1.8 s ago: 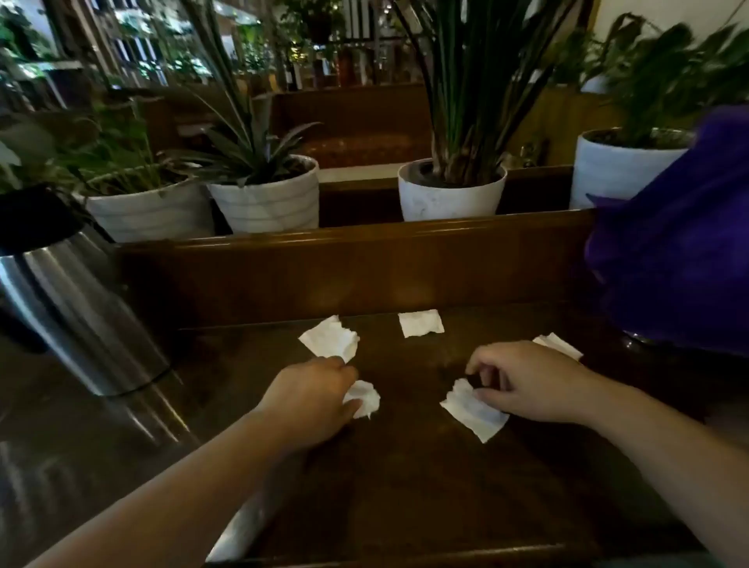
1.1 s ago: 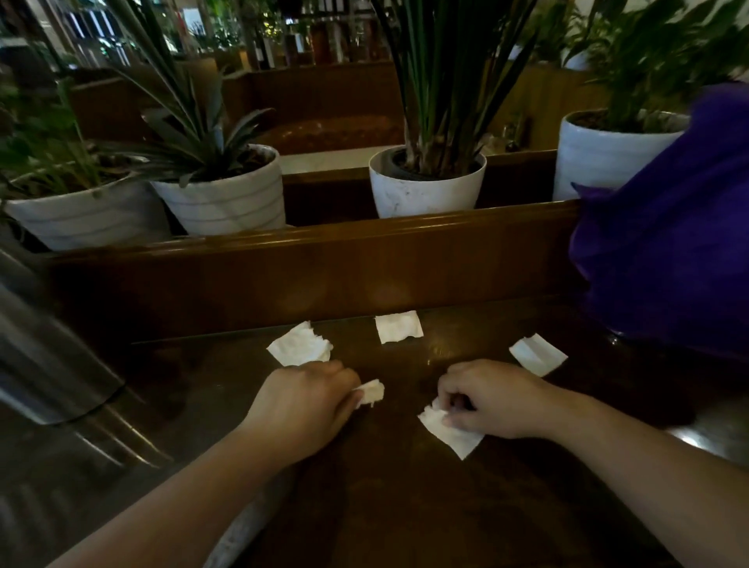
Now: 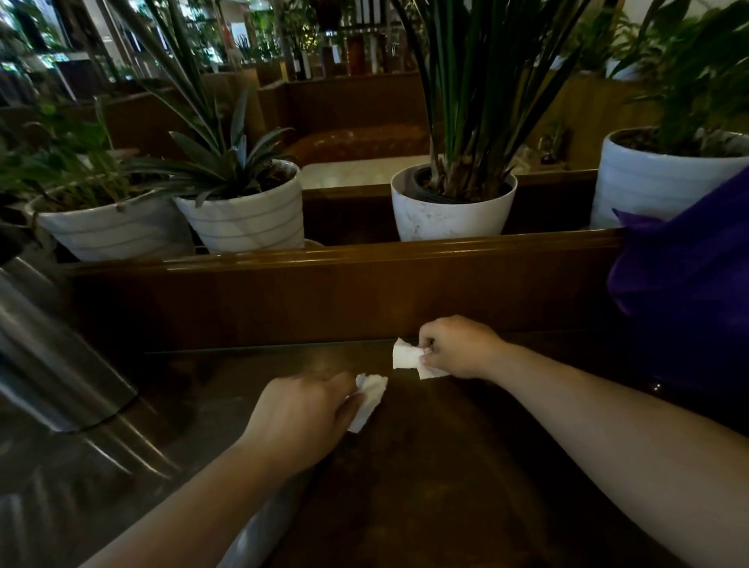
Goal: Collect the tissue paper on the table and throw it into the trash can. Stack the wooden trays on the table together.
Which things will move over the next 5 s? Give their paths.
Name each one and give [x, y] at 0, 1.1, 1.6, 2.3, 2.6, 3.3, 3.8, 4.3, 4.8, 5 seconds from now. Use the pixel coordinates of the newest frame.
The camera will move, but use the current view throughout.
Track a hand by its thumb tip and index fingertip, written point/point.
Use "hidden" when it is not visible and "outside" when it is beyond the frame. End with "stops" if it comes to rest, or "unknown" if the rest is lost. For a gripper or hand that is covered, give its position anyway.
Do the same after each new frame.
torn white tissue: [366, 401] [484, 380] [515, 409] outside outside outside outside hidden hidden hidden
folded white tissue: hidden [558, 390] [597, 419] outside outside outside hidden hidden hidden hidden
left hand: [363, 397]/[358, 400] [483, 375]/[475, 374] [511, 400]/[500, 399] outside outside outside outside outside unknown
right hand: [418, 356]/[416, 351] [551, 396]/[566, 386] [589, 416]/[605, 421] outside outside outside outside outside unknown

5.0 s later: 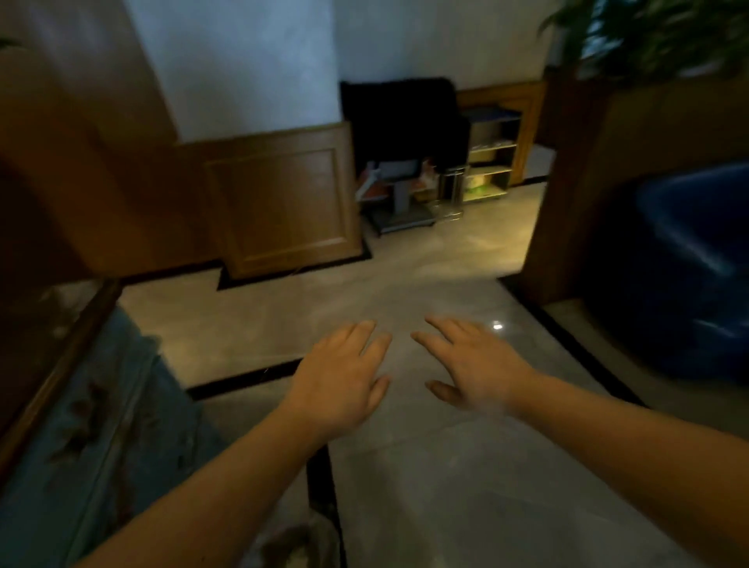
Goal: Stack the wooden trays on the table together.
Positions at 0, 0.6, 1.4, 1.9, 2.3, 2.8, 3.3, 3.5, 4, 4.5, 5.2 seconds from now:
left hand: [389, 379]/[382, 336] outside outside outside outside outside outside outside outside outside outside
right hand: [424, 380]/[413, 323] outside outside outside outside outside outside outside outside outside outside

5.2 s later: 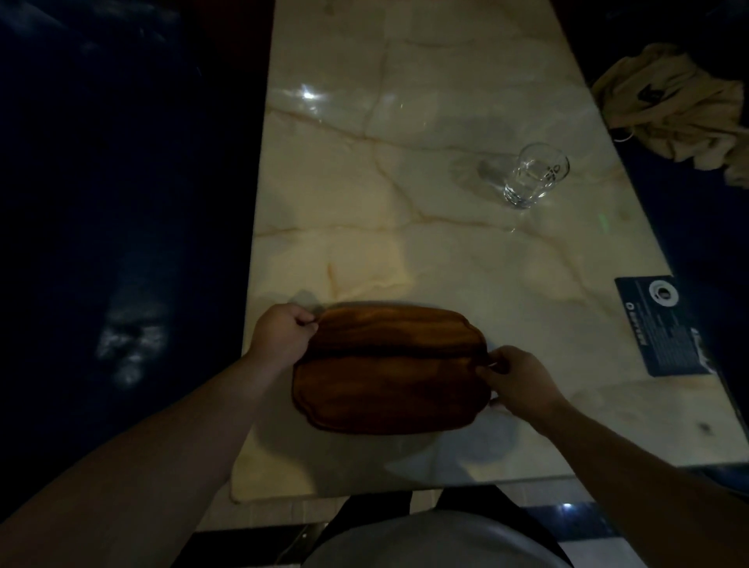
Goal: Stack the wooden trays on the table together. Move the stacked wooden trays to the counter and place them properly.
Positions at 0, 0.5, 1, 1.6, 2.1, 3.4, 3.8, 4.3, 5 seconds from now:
wooden tray with dark stripe: [391, 367] [388, 370] [398, 343] outside hidden hidden hidden hidden hidden
plain wooden tray: hidden hidden [405, 362] outside hidden hidden hidden hidden hidden
left hand: [316, 321]/[314, 320] [312, 326]/[309, 327] [298, 357]/[291, 351] outside unknown
right hand: [478, 367]/[482, 367] [474, 368]/[481, 364] [486, 307]/[475, 306] [252, 530]/[243, 502] unknown

